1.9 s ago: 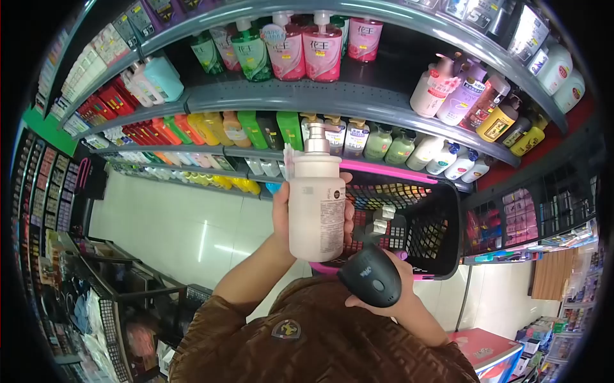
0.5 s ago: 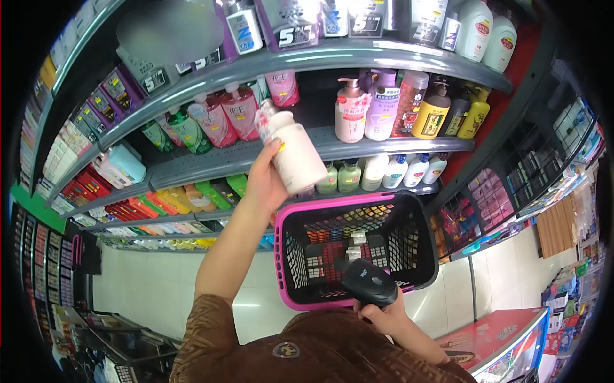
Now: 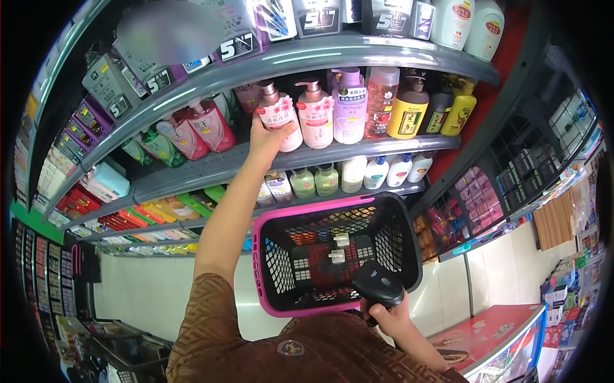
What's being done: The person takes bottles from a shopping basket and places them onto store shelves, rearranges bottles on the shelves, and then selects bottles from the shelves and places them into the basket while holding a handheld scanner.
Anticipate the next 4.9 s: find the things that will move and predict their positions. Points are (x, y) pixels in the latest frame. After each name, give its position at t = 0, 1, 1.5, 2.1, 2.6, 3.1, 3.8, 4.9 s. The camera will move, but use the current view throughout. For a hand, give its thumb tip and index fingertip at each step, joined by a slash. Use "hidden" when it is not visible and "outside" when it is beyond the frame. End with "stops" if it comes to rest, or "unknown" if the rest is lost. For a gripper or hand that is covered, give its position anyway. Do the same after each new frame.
black handheld barcode scanner: (378, 284) (368, 295) (401, 299) (454, 251) (452, 242) (402, 244) (329, 318) (357, 353)
purple-pink shampoo bottle: hidden (337, 288) (337, 288) (376, 270) (374, 266) (365, 264) (214, 291) (275, 379)
left hand: (295, 124)/(276, 106) (294, 147)/(283, 118) (264, 173)/(258, 157) (376, 279)/(370, 271) (363, 271)/(356, 273) (323, 248)/(330, 258) (241, 268)/(284, 250) (266, 306)/(315, 291)
right hand: (368, 308)/(365, 296) (358, 317)/(357, 293) (390, 321)/(391, 291) (454, 265)/(442, 251) (451, 251)/(442, 249) (388, 272)/(392, 252) (314, 342)/(318, 311) (343, 375)/(347, 353)

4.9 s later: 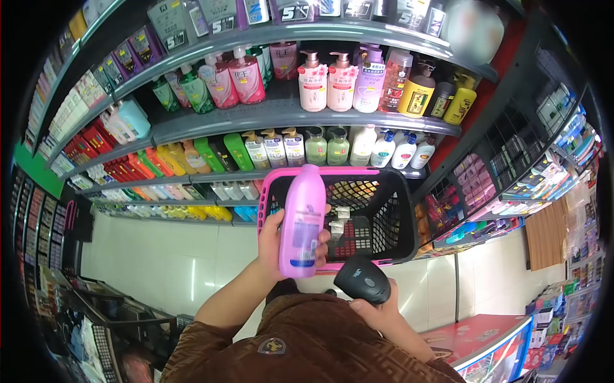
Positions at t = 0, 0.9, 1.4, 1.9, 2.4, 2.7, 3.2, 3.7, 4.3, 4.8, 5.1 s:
black handheld barcode scanner: (363, 281) (321, 250) (323, 239) (352, 233) (351, 240) (335, 238) (300, 227) (301, 230) (304, 230) (313, 232) (318, 232)
purple-pink shampoo bottle: (303, 222) (261, 68) (264, 69) (273, 67) (274, 71) (235, 76) (177, 92) (163, 97) (173, 94) (209, 81) (221, 77)
left hand: (282, 211)/(328, 208) (293, 85)/(279, 75) (294, 88)/(284, 76) (295, 88)/(285, 80) (294, 89)/(284, 82) (260, 96)/(254, 87) (199, 107)/(197, 98) (180, 109)/(179, 102) (192, 110)/(191, 102) (234, 102)/(231, 93) (250, 102)/(245, 89)
right hand: (346, 306)/(351, 282) (300, 263)/(311, 254) (304, 256)/(314, 247) (338, 251)/(344, 237) (338, 261)/(343, 245) (322, 254)/(329, 237) (284, 246)/(294, 236) (284, 249)/(294, 237) (289, 247)/(298, 238) (298, 249)/(306, 239) (302, 248)/(312, 236)

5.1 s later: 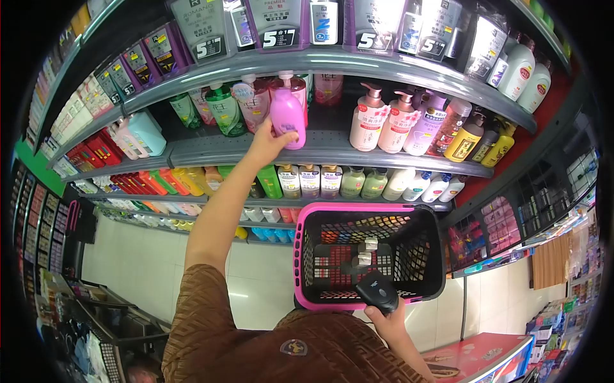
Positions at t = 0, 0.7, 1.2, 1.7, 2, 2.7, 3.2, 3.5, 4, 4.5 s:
black handheld barcode scanner: (377, 292) (406, 268) (400, 264) (409, 274) (420, 282) (430, 287) (423, 286) (418, 284) (424, 286) (427, 288)
purple-pink shampoo bottle: (288, 119) (379, 254) (370, 255) (381, 260) (393, 266) (405, 271) (396, 271) (390, 270) (395, 271) (400, 272)
pink Kao pump bottle: (293, 91) (293, 91) (293, 91) (293, 103) (297, 106) (329, 96) (330, 95) (330, 95) (330, 95) hidden
pink Kao pump bottle with round blue tag: (253, 104) (253, 104) (253, 104) (253, 104) (253, 104) (253, 104) (253, 104) (260, 107) (312, 110) (326, 106)
left hand: (297, 136)/(290, 117) (380, 268)/(381, 256) (369, 266)/(373, 253) (288, 89)/(275, 77) (303, 74)/(289, 67) (330, 62)/(328, 54) (306, 81)/(295, 71) (255, 72)/(239, 65) (318, 73)/(306, 65) (337, 70)/(323, 56)
right hand: (363, 309)/(369, 295) (376, 289)/(389, 262) (375, 286)/(378, 261) (380, 292)/(388, 267) (393, 296)/(401, 274) (403, 299)/(414, 282) (398, 300)/(407, 279) (393, 299)/(401, 277) (396, 301)/(408, 278) (400, 301)/(411, 284)

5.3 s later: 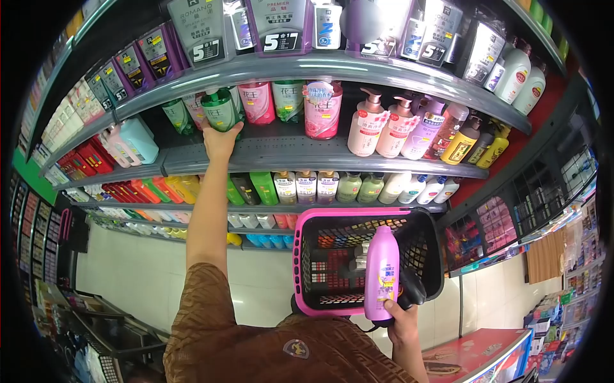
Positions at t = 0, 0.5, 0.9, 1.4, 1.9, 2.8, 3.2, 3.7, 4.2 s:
black handheld barcode scanner: (412, 287) (416, 287) (423, 289) (422, 281) (417, 271) (369, 307) (312, 292) (306, 296) (328, 297)
purple-pink shampoo bottle: (382, 274) (387, 272) (396, 275) (393, 266) (370, 255) (329, 270) (233, 213) (245, 122) (254, 118)
green Kao pump bottle: (221, 111) (283, 107) stops
left hand: (242, 123)/(211, 113) (303, 129)/(267, 113) (306, 124)/(269, 108) (369, 242)/(367, 230) (367, 266)/(369, 255) (303, 249)/(351, 260) (218, 206)/(240, 190) (256, 130)/(246, 110) (260, 129)/(254, 118)
right hand: (386, 303)/(394, 280) (391, 302)/(399, 280) (397, 304)/(408, 285) (394, 297)/(404, 275) (400, 290)/(401, 270) (363, 335)/(360, 308) (300, 320)/(304, 296) (288, 315)/(298, 298) (313, 316)/(319, 299)

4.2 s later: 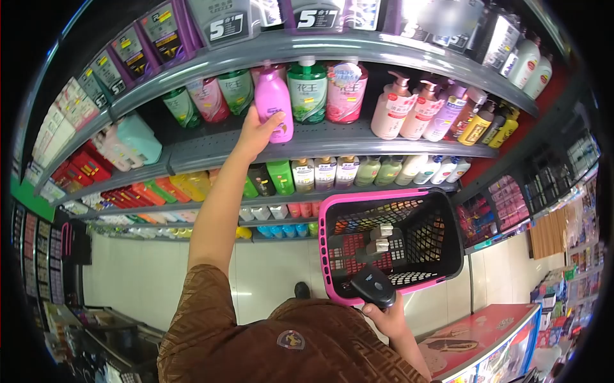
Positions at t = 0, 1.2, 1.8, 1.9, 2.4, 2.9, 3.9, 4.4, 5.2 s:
black handheld barcode scanner: (373, 286) (355, 289) (392, 277) (396, 276) (423, 274) (425, 270) (400, 274) (396, 273) (395, 274)
purple-pink shampoo bottle: (273, 103) (271, 107) (250, 106) stops
pink Kao pump bottle with round blue tag: (345, 92) (345, 92) (345, 92) (345, 92) (344, 94) (347, 103) stops
green Kao pump bottle: (307, 91) (307, 91) (307, 91) (307, 91) (307, 91) (307, 91) (307, 91) (328, 85) (331, 82)
left hand: (282, 114)/(272, 104) (279, 119)/(272, 109) (282, 127)/(273, 118) (319, 120)/(311, 108) (359, 53)/(334, 42) (365, 66)/(344, 66) (313, 104)/(286, 89) (330, 108)/(315, 92) (333, 104)/(323, 92)
right hand: (361, 308)/(364, 289) (344, 313)/(347, 289) (386, 299)/(383, 278) (390, 297)/(386, 278) (419, 296)/(415, 276) (421, 292)/(416, 276) (394, 294)/(392, 280) (387, 294)/(388, 279) (386, 294)/(388, 282)

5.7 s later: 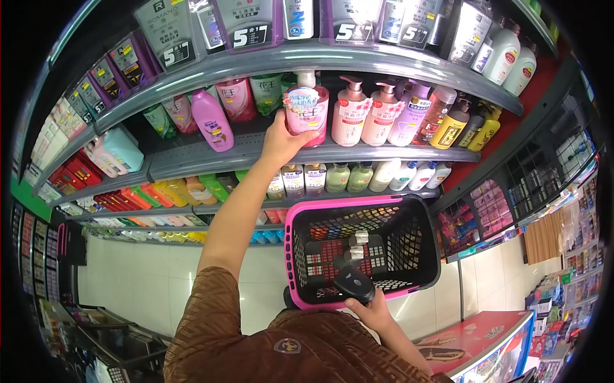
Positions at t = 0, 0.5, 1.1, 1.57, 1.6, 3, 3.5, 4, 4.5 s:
black handheld barcode scanner: (354, 283) (358, 280) (348, 280) (349, 280) (349, 280) (295, 253) (299, 264) (308, 262) (339, 281)
purple-pink shampoo bottle: (212, 121) (212, 121) (212, 121) (211, 120) (212, 120) (264, 264) (267, 268) (275, 271) (300, 289)
green Kao pump bottle: (160, 121) (160, 121) (160, 121) (160, 121) (160, 121) (156, 122) (159, 126) (199, 122) (263, 103)
left hand: (315, 134)/(293, 114) (310, 134)/(293, 112) (307, 136)/(290, 114) (226, 123)/(200, 119) (227, 124)/(203, 120) (162, 125)/(141, 121) (164, 126)/(151, 119) (205, 135)/(186, 121) (273, 113)/(245, 97)
right hand: (345, 301)/(347, 290) (348, 297)/(352, 288) (339, 298)/(342, 289) (344, 297)/(343, 285) (343, 297)/(342, 285) (266, 264)/(279, 244) (271, 268)/(285, 255) (279, 271)/(294, 255) (305, 290)/(321, 270)

